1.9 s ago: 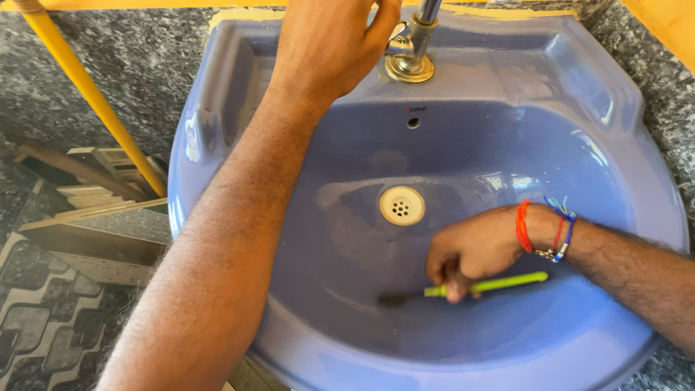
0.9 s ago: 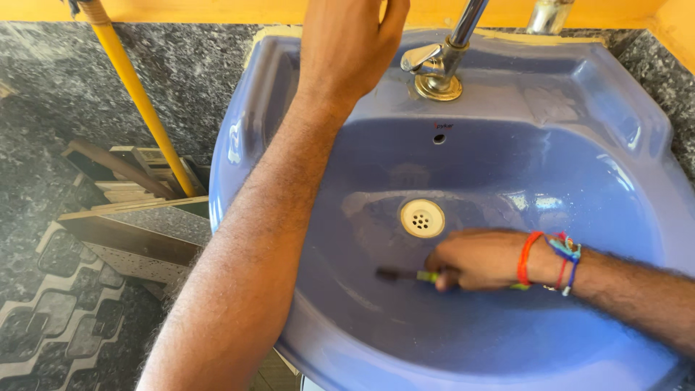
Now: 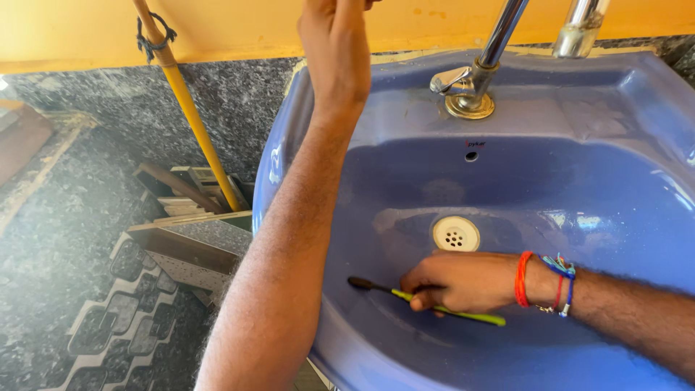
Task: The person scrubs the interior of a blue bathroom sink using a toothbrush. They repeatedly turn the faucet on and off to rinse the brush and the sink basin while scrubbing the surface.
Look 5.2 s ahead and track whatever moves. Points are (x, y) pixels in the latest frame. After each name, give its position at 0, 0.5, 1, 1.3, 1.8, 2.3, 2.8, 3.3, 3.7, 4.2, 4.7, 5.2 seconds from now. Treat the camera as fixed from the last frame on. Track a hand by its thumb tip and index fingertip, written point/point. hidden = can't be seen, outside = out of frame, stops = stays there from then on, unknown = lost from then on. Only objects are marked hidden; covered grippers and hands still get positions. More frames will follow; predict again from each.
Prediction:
green and black toothbrush: (426, 303) (419, 253) (490, 162) (616, 74) (632, 72) (620, 84) (649, 72) (620, 81) (581, 98) (508, 138) (490, 180) (481, 156)
chrome faucet handle: (451, 81) (451, 81) (451, 81) (466, 72) (461, 74) (453, 77) (451, 78) (451, 81) (440, 79) stops
left hand: outside/(367, 9) outside (433, 51)/(426, 47) (463, 72)/(443, 63) (461, 46)/(433, 63) (456, 48)/(437, 57) (449, 56)/(447, 41) (448, 65)/(453, 55) (441, 53)/(451, 45) outside outside outside
right hand: (423, 307)/(432, 306) (416, 258)/(417, 252) (487, 172)/(492, 167) (613, 89)/(626, 81) (633, 81)/(648, 75) (622, 97)/(639, 80) (646, 82)/(671, 64) (625, 90)/(635, 83) (580, 105)/(592, 94) (510, 145)/(514, 137) (492, 183)/(497, 175) (478, 164)/(497, 154)

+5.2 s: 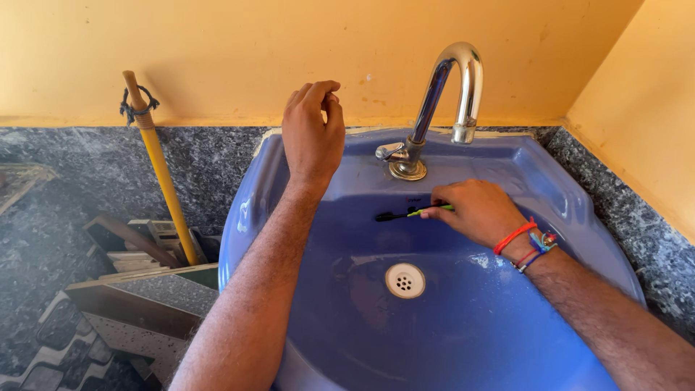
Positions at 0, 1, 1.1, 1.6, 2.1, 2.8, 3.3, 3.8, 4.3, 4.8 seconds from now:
green and black toothbrush: (426, 211) (401, 216) (400, 239) (354, 196) (367, 225) (353, 206) (346, 213) (361, 219) (355, 198) (343, 208)
left hand: (330, 95)/(335, 89) (291, 84)/(294, 73) (286, 85)/(291, 73) (284, 83)/(287, 72) (287, 86)/(291, 76) (288, 87)/(293, 77) (284, 83)/(289, 74) (283, 84)/(289, 74) (259, 72)/(266, 58) (259, 71)/(266, 59)
right hand: (424, 217)/(438, 209) (401, 220)/(410, 218) (399, 243)/(416, 235) (355, 202)/(370, 192) (373, 227)/(381, 209) (356, 208)/(371, 194) (368, 212)/(370, 211) (364, 227)/(362, 212) (358, 201)/(360, 196) (359, 202)/(345, 206)

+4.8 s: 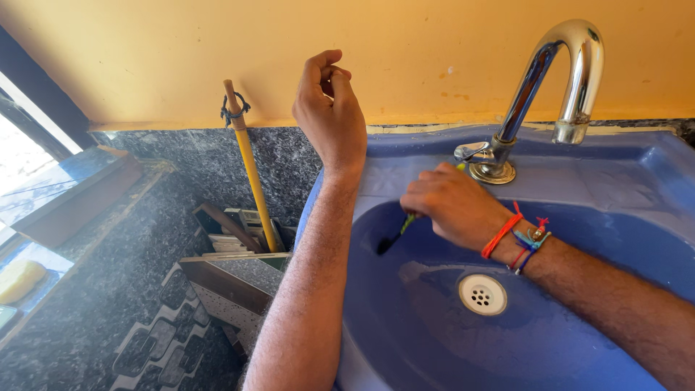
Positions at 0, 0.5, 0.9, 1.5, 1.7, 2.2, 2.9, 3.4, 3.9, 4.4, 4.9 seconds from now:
green and black toothbrush: (414, 214) (426, 200) (426, 186) (405, 223) (400, 212) (418, 239) (388, 209) (399, 245) (398, 290) (396, 269) (412, 306)
left hand: (332, 71)/(340, 58) (337, 72)/(343, 61) (338, 76)/(346, 63) (337, 74)/(344, 61) (338, 73)/(344, 62) (338, 74)/(346, 62) (326, 75)/(333, 60) (317, 75)/(324, 56) stops
right hand: (432, 208)/(416, 212) (442, 202)/(430, 196) (442, 189)/(429, 184) (422, 221)/(416, 224) (414, 211)/(408, 211) (417, 226)/(416, 226) (390, 233)/(389, 227) (400, 246)/(404, 240) (400, 293)/(404, 289) (398, 272)/(399, 270) (416, 313)/(416, 308)

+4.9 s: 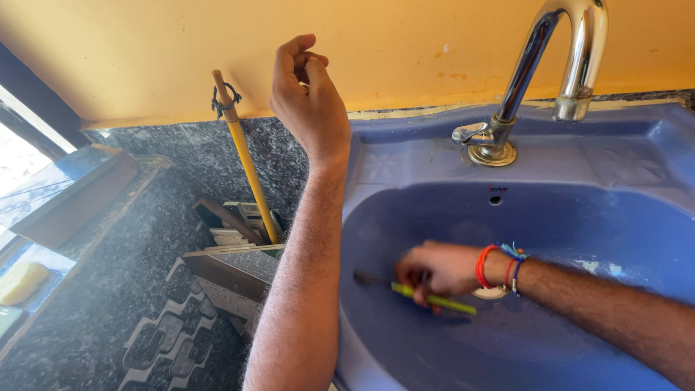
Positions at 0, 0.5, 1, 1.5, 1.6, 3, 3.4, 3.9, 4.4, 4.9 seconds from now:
green and black toothbrush: (413, 292) (415, 225) (389, 266) (431, 223) (428, 232) (528, 199) (529, 204) (644, 115) (644, 127) (634, 139)
chrome faucet handle: (470, 134) (470, 134) (470, 134) (470, 134) (470, 134) (470, 134) (470, 134) (474, 127) (484, 125) (484, 126)
left hand: (305, 63)/(313, 41) (307, 62)/(314, 41) (310, 65)/(319, 43) (322, 62)/(329, 47) (323, 62)/(331, 47) (373, 71)/(383, 63) (464, 99)/(461, 84) (493, 127)/(475, 124) (496, 107)/(469, 119) (494, 108)/(475, 114)
right hand: (417, 299)/(417, 294) (412, 228)/(418, 227) (391, 273)/(399, 264) (444, 225)/(437, 221) (441, 239)/(435, 236) (538, 188)/(534, 182) (535, 175)/(538, 170) (645, 99)/(646, 122) (653, 111)/(653, 138) (642, 124)/(642, 149)

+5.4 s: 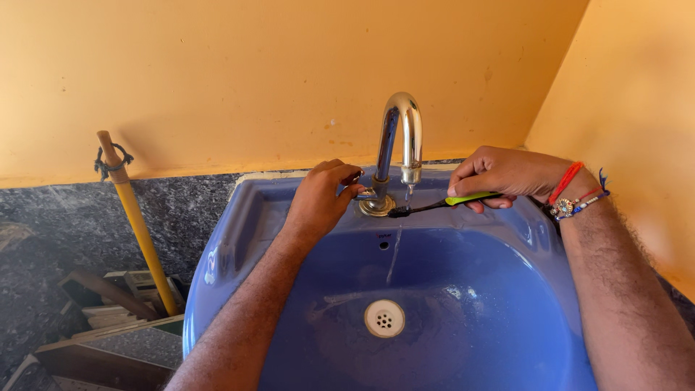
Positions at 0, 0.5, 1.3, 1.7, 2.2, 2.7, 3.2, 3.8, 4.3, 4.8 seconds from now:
green and black toothbrush: (451, 202) (452, 212) (449, 214) (435, 217) (400, 253) (367, 244) (384, 265) (362, 264) (367, 263) (366, 260)
left hand: (362, 188)/(358, 174) (363, 189)/(358, 174) (357, 199)/(362, 186) (343, 167)/(341, 170) (322, 158)/(320, 164) (318, 158)/(316, 166) stops
right hand: (452, 192)/(451, 206) (453, 202)/(463, 218) (451, 204)/(461, 220) (433, 213)/(442, 224) (409, 255)/(406, 243) (375, 247)/(379, 237) (382, 249)/(384, 247) (371, 254)/(371, 255) (375, 249)/(376, 251) (374, 263)/(377, 254)

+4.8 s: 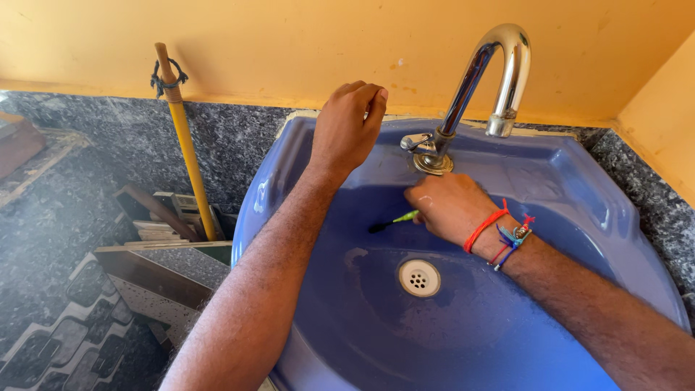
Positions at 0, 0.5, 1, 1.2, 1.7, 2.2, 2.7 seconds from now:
green and black toothbrush: (414, 215) (418, 291) (406, 283) (410, 314) (430, 288) (437, 300) (446, 335)
right hand: (422, 220)/(427, 210) (416, 298)/(416, 295) (416, 287)/(415, 285) (411, 320)/(408, 321) (440, 291)/(438, 290) (440, 302)/(446, 302) (451, 335)/(460, 332)

